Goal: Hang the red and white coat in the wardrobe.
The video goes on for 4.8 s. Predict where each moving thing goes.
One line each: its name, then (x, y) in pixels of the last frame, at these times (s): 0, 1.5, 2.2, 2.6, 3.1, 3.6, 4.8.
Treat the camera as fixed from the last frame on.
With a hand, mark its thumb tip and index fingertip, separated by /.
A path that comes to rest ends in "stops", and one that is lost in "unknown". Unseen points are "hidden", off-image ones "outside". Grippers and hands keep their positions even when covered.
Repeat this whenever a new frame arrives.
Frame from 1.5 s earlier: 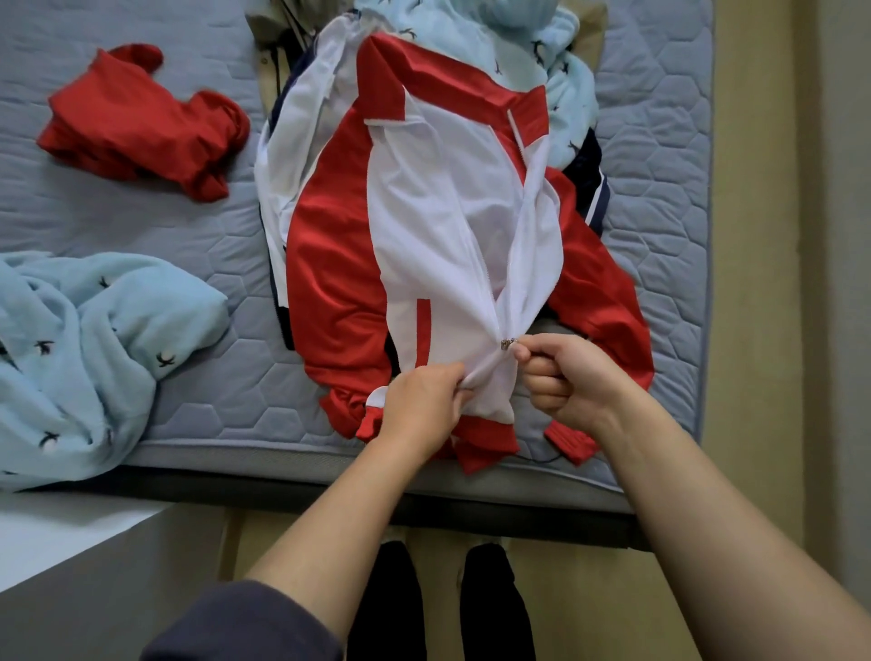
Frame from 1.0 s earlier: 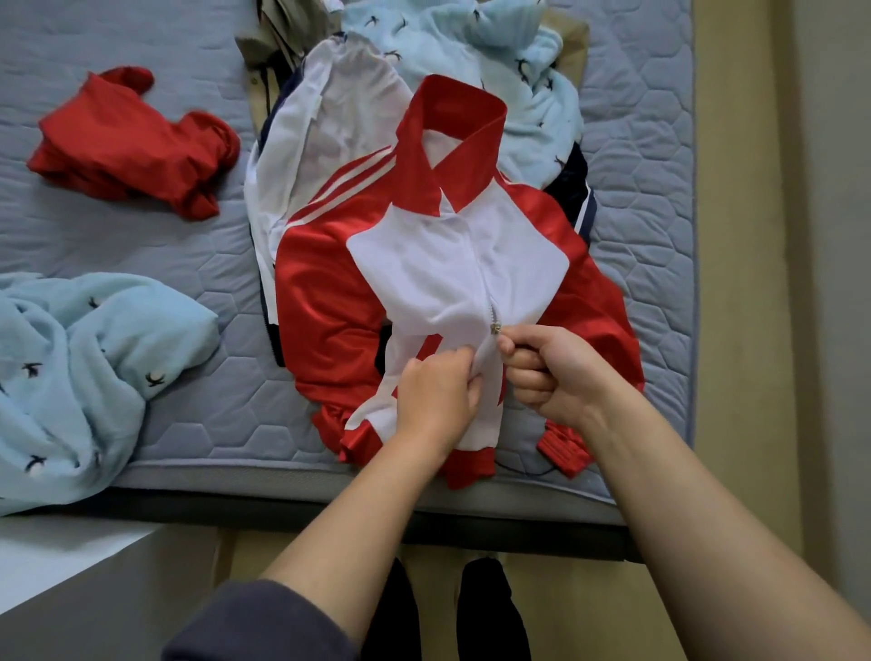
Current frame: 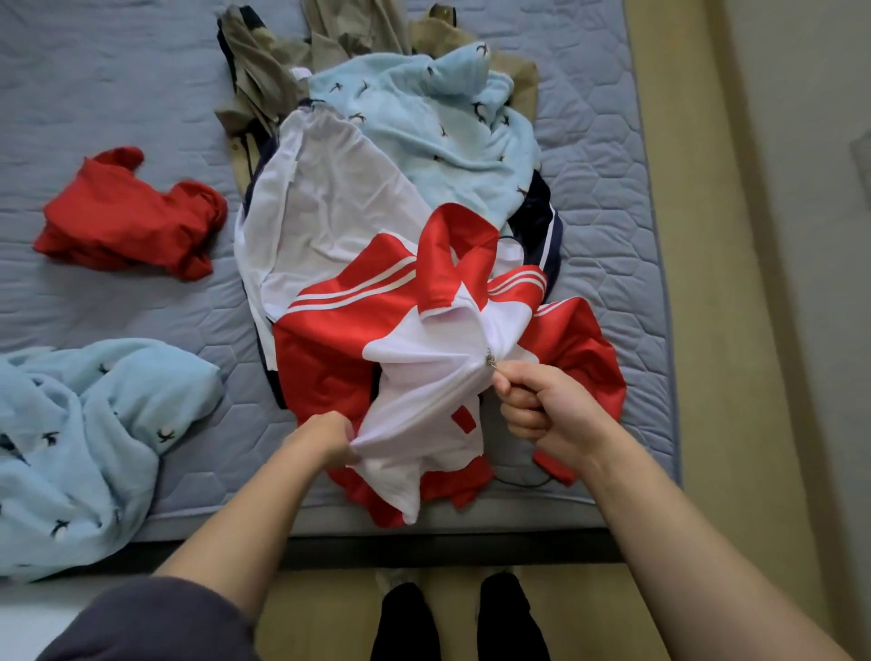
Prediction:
red and white jacket: (435, 361) (417, 428) hidden hidden hidden hidden hidden
left hand: (346, 455)/(349, 454) (354, 401)/(374, 398) unknown
right hand: (498, 376)/(505, 389) (477, 442)/(458, 422) unknown

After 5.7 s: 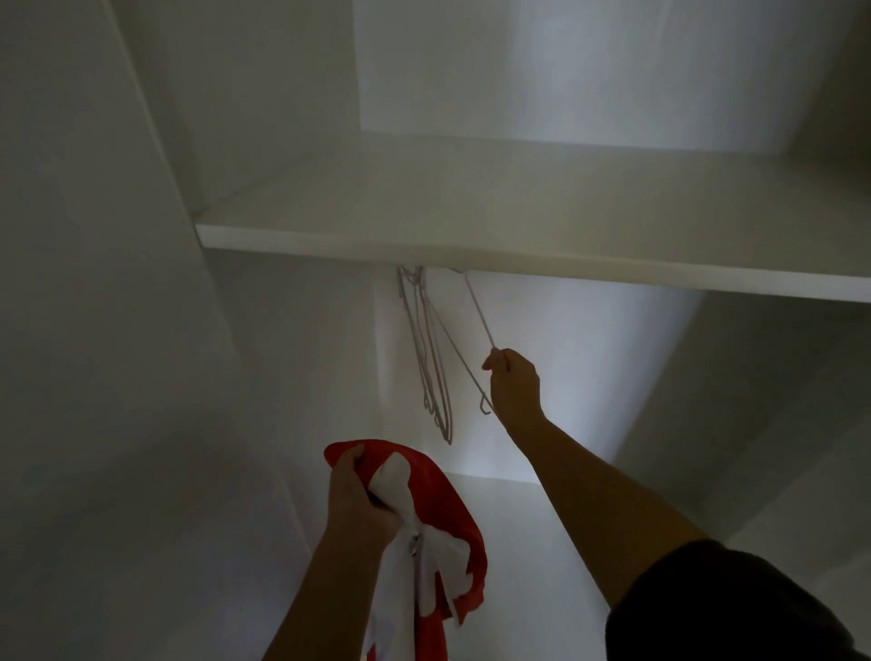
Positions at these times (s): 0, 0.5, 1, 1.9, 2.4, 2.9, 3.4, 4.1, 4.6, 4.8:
red and white jacket: (415, 545) (559, 656) outside outside outside outside outside (647, 481) (614, 405) (602, 405)
white wire hanger: (465, 334) (677, 451) outside outside outside outside outside (684, 384) (652, 292) (643, 302)
left hand: (372, 446)/(385, 450) (499, 507)/(507, 496) (612, 601)/(595, 583) (579, 518)/(558, 517) (517, 580)/(537, 585) (688, 632)/outside (652, 558)/(612, 552) (589, 366)/(590, 376) (576, 282)/(571, 290) (571, 291)/(565, 302)
right hand: (502, 352)/(484, 367) (687, 517)/(691, 555) outside outside outside outside (795, 599)/(776, 621) (669, 370)/(679, 392) (655, 270)/(647, 288) (646, 281)/(640, 304)

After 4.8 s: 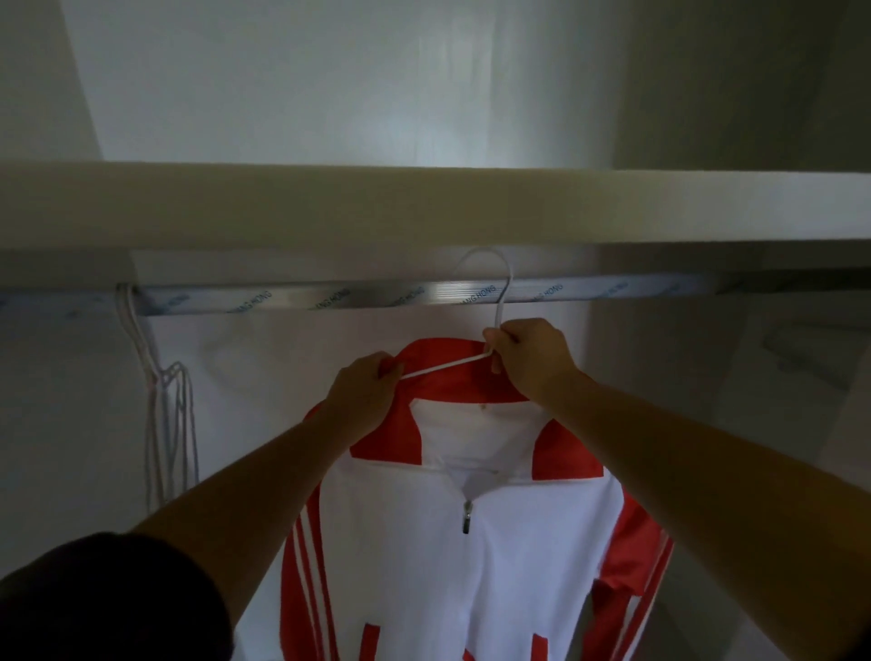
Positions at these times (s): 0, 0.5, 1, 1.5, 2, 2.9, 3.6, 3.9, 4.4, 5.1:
red and white jacket: (470, 525) (495, 570) (483, 576) (492, 572) (535, 609) (517, 578) (520, 547) (541, 546) (561, 567) (534, 558)
white wire hanger: (486, 352) (498, 376) (501, 378) (505, 377) (509, 379) (509, 379) (490, 366) (488, 364) (496, 360) (523, 333)
left hand: (398, 355)/(399, 372) (407, 401)/(405, 397) (408, 400)/(406, 392) (412, 413)/(408, 401) (456, 590)/(444, 532) (483, 613)/(474, 612) (552, 387)/(512, 390) (531, 396)/(507, 400) (530, 392)/(514, 397) (459, 413)/(464, 441)
right hand: (490, 325)/(490, 357) (508, 469)/(498, 454) (485, 523)/(486, 529) (505, 560)/(512, 573) (523, 578)/(521, 591) (527, 487)/(519, 505) (622, 501)/(612, 485) (638, 566)/(634, 553) (625, 519)/(647, 508) (630, 491)/(626, 484)

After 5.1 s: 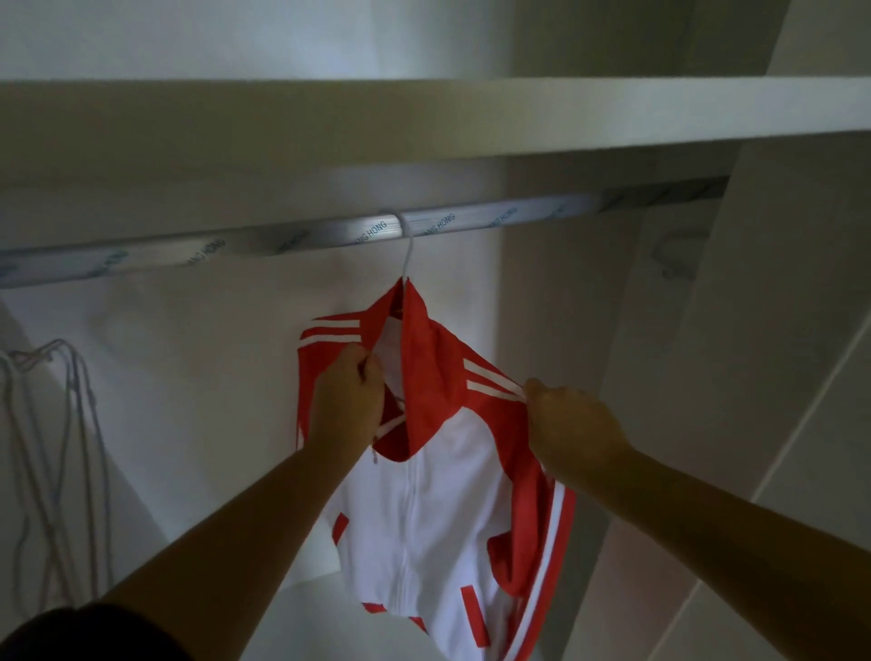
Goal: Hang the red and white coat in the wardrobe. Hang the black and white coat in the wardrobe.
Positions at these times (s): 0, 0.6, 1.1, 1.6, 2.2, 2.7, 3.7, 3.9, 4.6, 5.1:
red and white jacket: (435, 470) (478, 483) (568, 651) hidden hidden hidden hidden hidden hidden hidden
left hand: (367, 354)/(373, 380) (463, 333)/(437, 298) (525, 428)/(504, 375) unknown
right hand: (524, 400)/(523, 395) (519, 430)/(524, 423) (655, 606)/(618, 557) unknown

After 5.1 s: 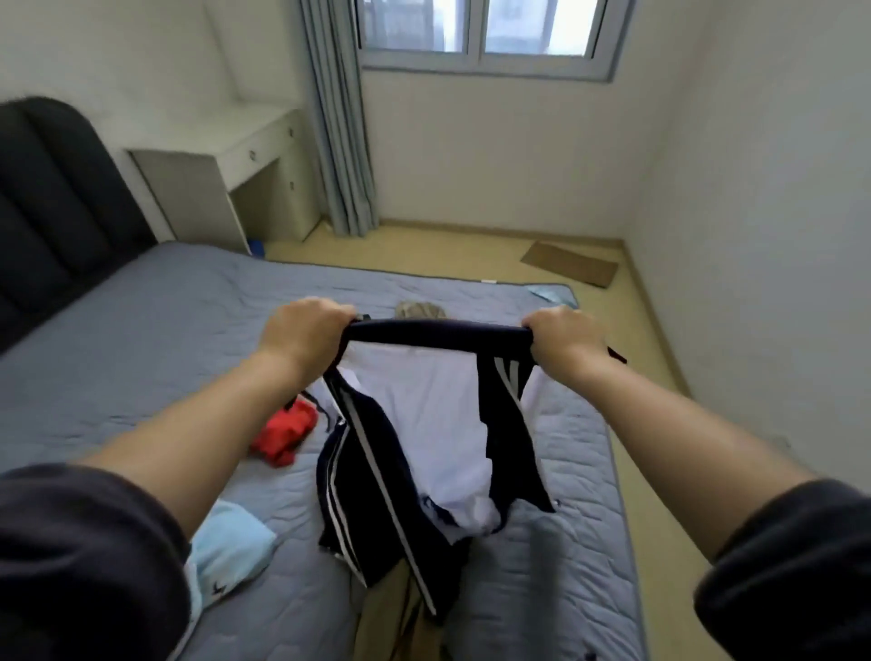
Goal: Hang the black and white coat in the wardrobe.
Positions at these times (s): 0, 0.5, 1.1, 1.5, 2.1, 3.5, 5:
black and white jacket: (435, 436) (406, 303) (395, 339) (411, 338) (422, 319) (471, 329) (473, 534)
left hand: (331, 325)/(341, 328) outside outside outside unknown
right hand: (549, 335)/(531, 343) outside (620, 21)/(689, 80) outside outside outside/(835, 20) (505, 610)/(496, 597)

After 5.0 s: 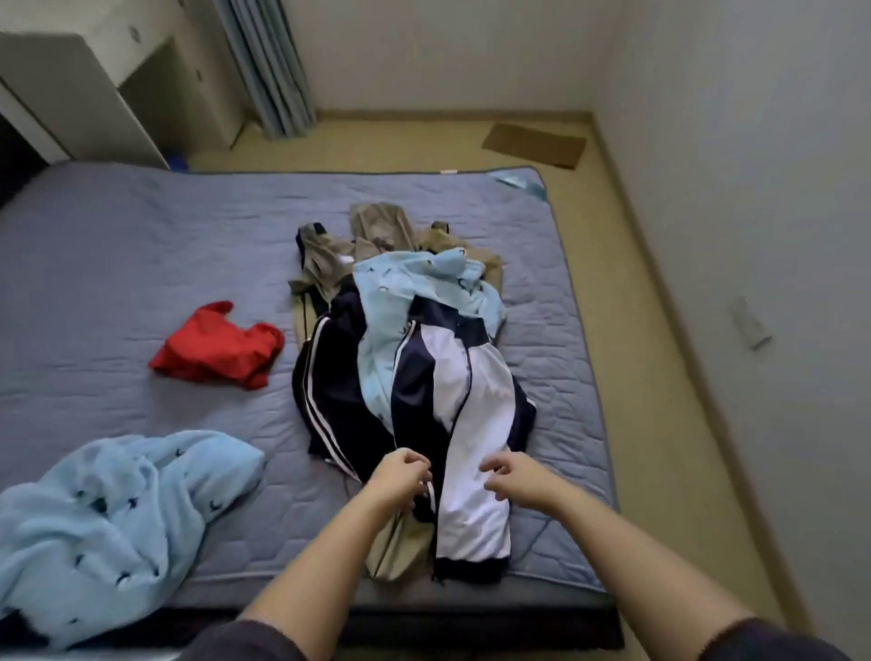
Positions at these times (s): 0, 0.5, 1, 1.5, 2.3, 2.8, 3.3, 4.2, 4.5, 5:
black and white jacket: (460, 423) (460, 423) (451, 419) (465, 414) (462, 416) (449, 424) (450, 427) (447, 434) (449, 435) (456, 440)
left hand: (418, 473)/(429, 472) (407, 554)/(416, 555) (406, 560)/(414, 561) (472, 536)/(477, 545) (336, 532)/(340, 527) (461, 510)/(448, 517) (376, 540)/(376, 546) (450, 520)/(438, 521) (456, 519)/(445, 534) (474, 529)/(474, 529)
right hand: (492, 484)/(482, 474) (456, 602)/(450, 597) (458, 563)/(458, 564) (541, 520)/(543, 517) (512, 529)/(510, 529) (512, 533)/(511, 532) (514, 533)/(512, 532) (484, 544)/(483, 543) (486, 543)/(485, 540) (488, 542)/(485, 536)

